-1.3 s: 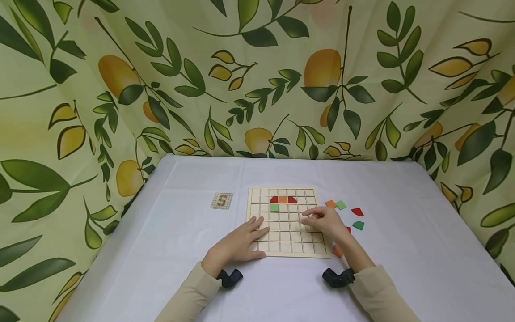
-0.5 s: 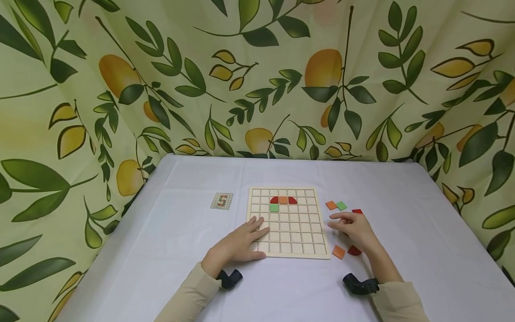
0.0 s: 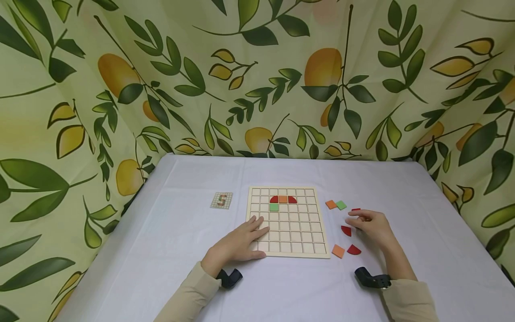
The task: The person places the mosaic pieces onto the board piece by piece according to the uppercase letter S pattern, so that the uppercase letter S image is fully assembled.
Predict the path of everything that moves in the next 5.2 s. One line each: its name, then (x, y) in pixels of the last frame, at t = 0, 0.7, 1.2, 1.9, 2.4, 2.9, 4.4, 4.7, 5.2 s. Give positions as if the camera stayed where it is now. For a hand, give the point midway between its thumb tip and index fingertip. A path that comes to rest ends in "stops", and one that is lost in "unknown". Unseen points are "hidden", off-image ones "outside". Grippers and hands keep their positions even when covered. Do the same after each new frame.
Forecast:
dark green quarter-circle tile: hidden (359, 225) (358, 225) (357, 224) (356, 224) (354, 223) (321, 226) (315, 226) (305, 225)
right hand: (352, 220) (365, 226) (366, 228) (363, 229) (363, 228) (362, 227) (327, 229) (321, 230) (310, 229)

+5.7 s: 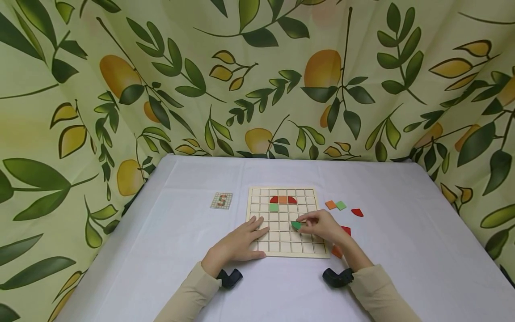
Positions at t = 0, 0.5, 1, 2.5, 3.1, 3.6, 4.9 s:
dark green quarter-circle tile: (296, 225) (287, 221) (280, 218) (274, 216) stops
right hand: (301, 229) (291, 225) (284, 221) (278, 218) (279, 218) (287, 216) (316, 223)

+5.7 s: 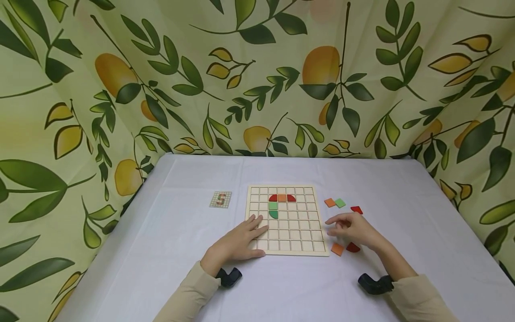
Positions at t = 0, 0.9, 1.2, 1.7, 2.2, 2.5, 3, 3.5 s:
orange square tile: (338, 250) (338, 250) (337, 248) (337, 243) (337, 241) (336, 240) (334, 240) (333, 237)
right hand: (331, 232) (338, 248) (339, 251) (339, 247) (342, 244) stops

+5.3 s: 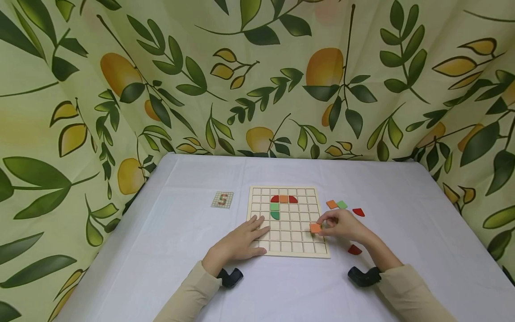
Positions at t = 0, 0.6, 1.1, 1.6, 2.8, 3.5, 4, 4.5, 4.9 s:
orange square tile: (315, 228) (308, 226) (302, 225) (296, 222) (286, 216) stops
right hand: (321, 232) (315, 230) (307, 229) (301, 225) (292, 219) (290, 218) (290, 218) (296, 218) (303, 220)

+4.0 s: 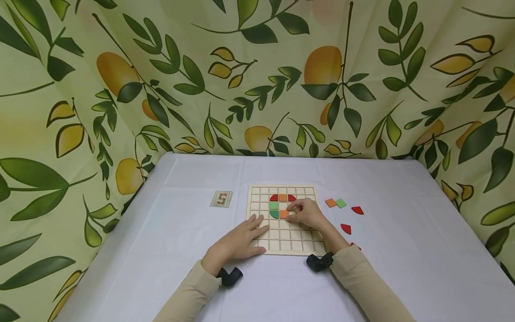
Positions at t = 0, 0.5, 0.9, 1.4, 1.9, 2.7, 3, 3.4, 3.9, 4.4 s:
right hand: (289, 216) (295, 217) (302, 219) (318, 222) (331, 224) (344, 229) (347, 231) (349, 232) (348, 233) (354, 232)

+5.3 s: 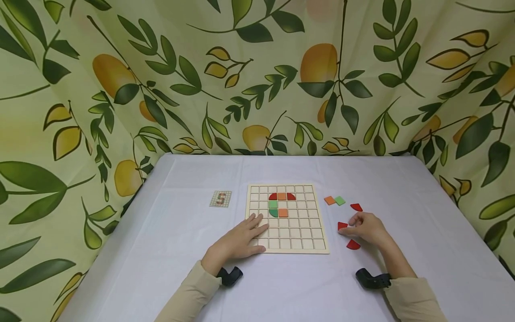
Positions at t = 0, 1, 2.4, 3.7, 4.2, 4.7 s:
red quarter-circle tile: (342, 226) (340, 225) (333, 224) (320, 221) (315, 220) (311, 219)
right hand: (350, 232) (347, 231) (339, 229) (326, 225) (320, 224) (316, 223)

